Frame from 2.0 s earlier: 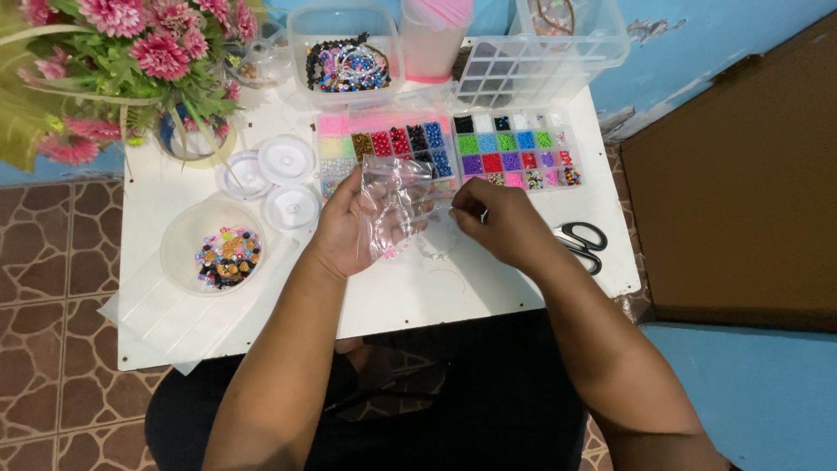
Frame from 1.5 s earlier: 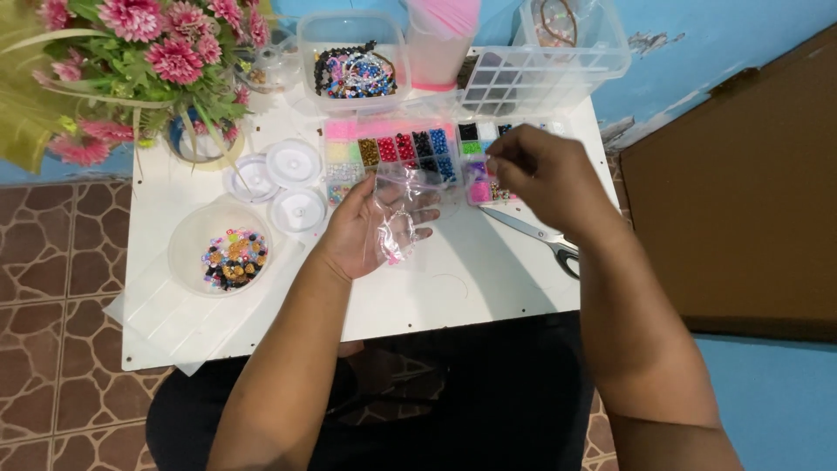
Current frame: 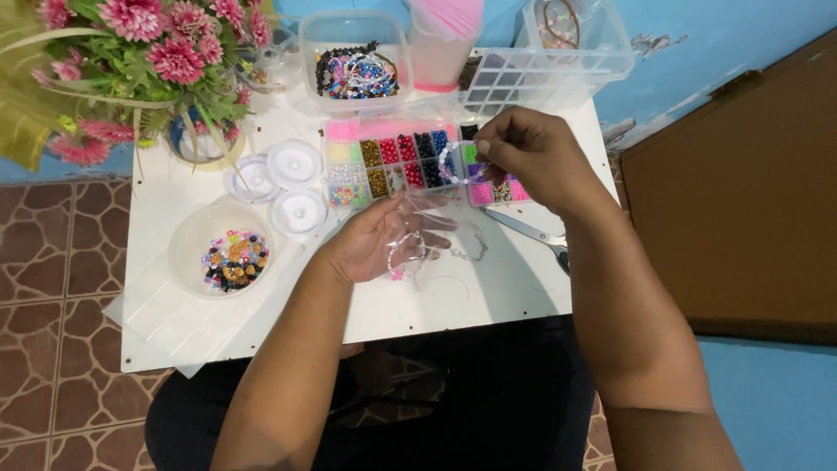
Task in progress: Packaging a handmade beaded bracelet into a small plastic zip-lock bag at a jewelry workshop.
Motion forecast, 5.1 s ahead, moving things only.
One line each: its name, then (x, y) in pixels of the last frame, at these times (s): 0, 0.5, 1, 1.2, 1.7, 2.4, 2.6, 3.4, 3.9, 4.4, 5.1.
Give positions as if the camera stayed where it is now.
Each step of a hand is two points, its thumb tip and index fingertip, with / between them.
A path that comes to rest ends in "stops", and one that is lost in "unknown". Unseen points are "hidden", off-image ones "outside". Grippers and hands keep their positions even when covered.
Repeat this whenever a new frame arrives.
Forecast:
white and lilac beaded bracelet: (460, 162) (434, 197) (420, 218) (419, 225) (417, 234) (411, 236) (411, 236) (407, 243) stops
white and clear beaded bracelet: (467, 241) (467, 241) (467, 241) (467, 241) (467, 241) (467, 230) (470, 192) (420, 160) (419, 182) (418, 189) (423, 200)
left hand: (399, 190)/(445, 201) (394, 184)/(438, 193) (391, 182)/(432, 187) (389, 186)/(426, 194) (399, 193)/(437, 198) (379, 174)/(433, 191) (380, 175)/(436, 194) (386, 178)/(432, 199) (382, 178)/(431, 206) (384, 179)/(430, 200) (385, 180)/(432, 189)
right hand: (483, 146)/(481, 140) (442, 179)/(439, 175) (423, 182)/(416, 192) (428, 199)/(417, 194) (447, 171)/(433, 159) (478, 230)/(478, 217) (487, 191)/(478, 176) (445, 145)/(436, 136) (441, 172)/(431, 163) (447, 175)/(438, 173) (447, 183)/(435, 178)

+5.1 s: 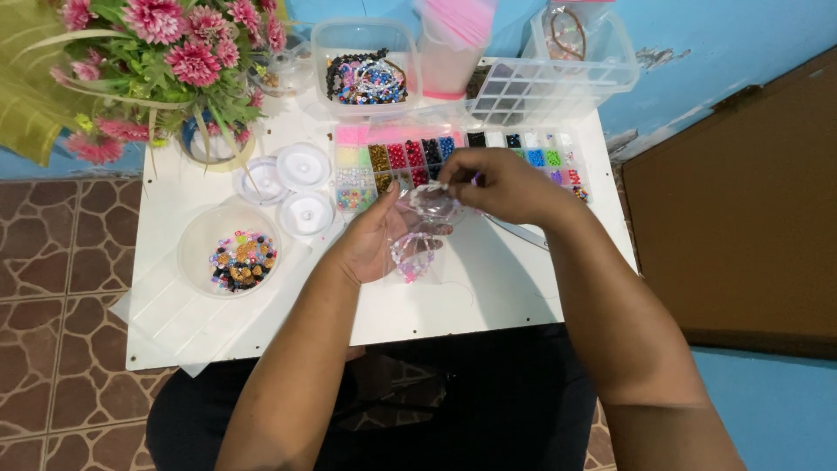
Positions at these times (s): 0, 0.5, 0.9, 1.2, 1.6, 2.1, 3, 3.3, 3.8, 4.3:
beaded bracelet with pink charm: (413, 259) (414, 262) (418, 263) (422, 264) (426, 259) (425, 261) (426, 264) stops
white and lilac beaded bracelet: (415, 250) (416, 252) (420, 256) (423, 259) (427, 255) (426, 257) (427, 258) stops
white and clear beaded bracelet: (432, 204) (419, 220) (421, 223) (422, 228) (429, 225) (430, 228) hidden hidden hidden (434, 232)
left hand: (394, 183)/(438, 194) (392, 184)/(435, 198) (404, 192)/(438, 203) (410, 197)/(440, 203) (421, 192)/(431, 205) (424, 194)/(430, 203) (442, 210)/(441, 203) (446, 216)/(444, 206) (444, 214)/(442, 206) (431, 205)/(423, 207)
right hand: (455, 189)/(443, 183) (436, 201)/(425, 201) (441, 210)/(428, 201) (445, 225)/(436, 217) (455, 205)/(452, 183) (460, 210)/(461, 188) (448, 213)/(451, 185) (447, 218)/(449, 190) (451, 216)/(454, 191) (455, 215)/(459, 190)

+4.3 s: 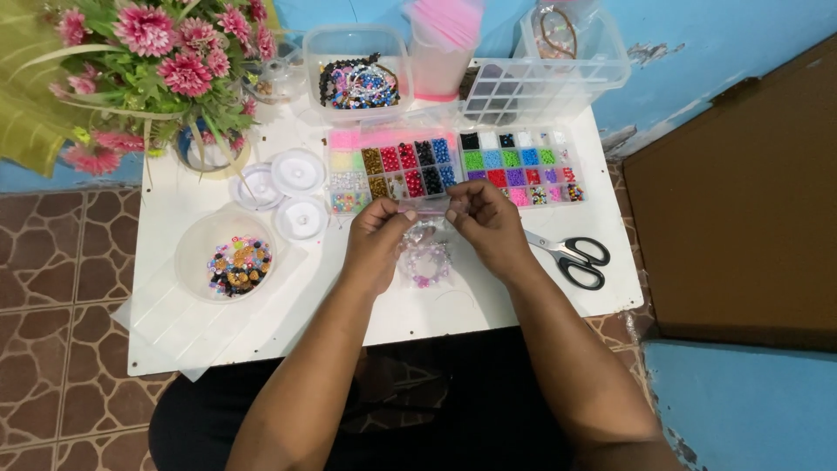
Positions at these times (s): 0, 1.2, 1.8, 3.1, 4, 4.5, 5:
small clear zip-lock bag: (426, 243) (430, 244) (447, 225) outside (561, 33) (576, 21) (576, 21)
beaded bracelet with pink charm: (425, 266) (429, 266) (443, 248) hidden hidden hidden hidden
white and lilac beaded bracelet: (426, 262) (430, 261) (444, 243) hidden hidden hidden hidden
white and clear beaded bracelet: (424, 235) (429, 236) (447, 215) hidden hidden hidden hidden
left hand: (421, 208)/(414, 211) (417, 210)/(423, 207) (448, 238)/(450, 219) (435, 233)/(445, 232) (430, 231)/(441, 232) (445, 232)/(452, 231) (449, 234)/(455, 230)
right hand: (447, 217)/(450, 193) (450, 219)/(451, 192) (486, 194)/(482, 195) outside (594, 20)/(587, 21) outside/(672, 4) unknown

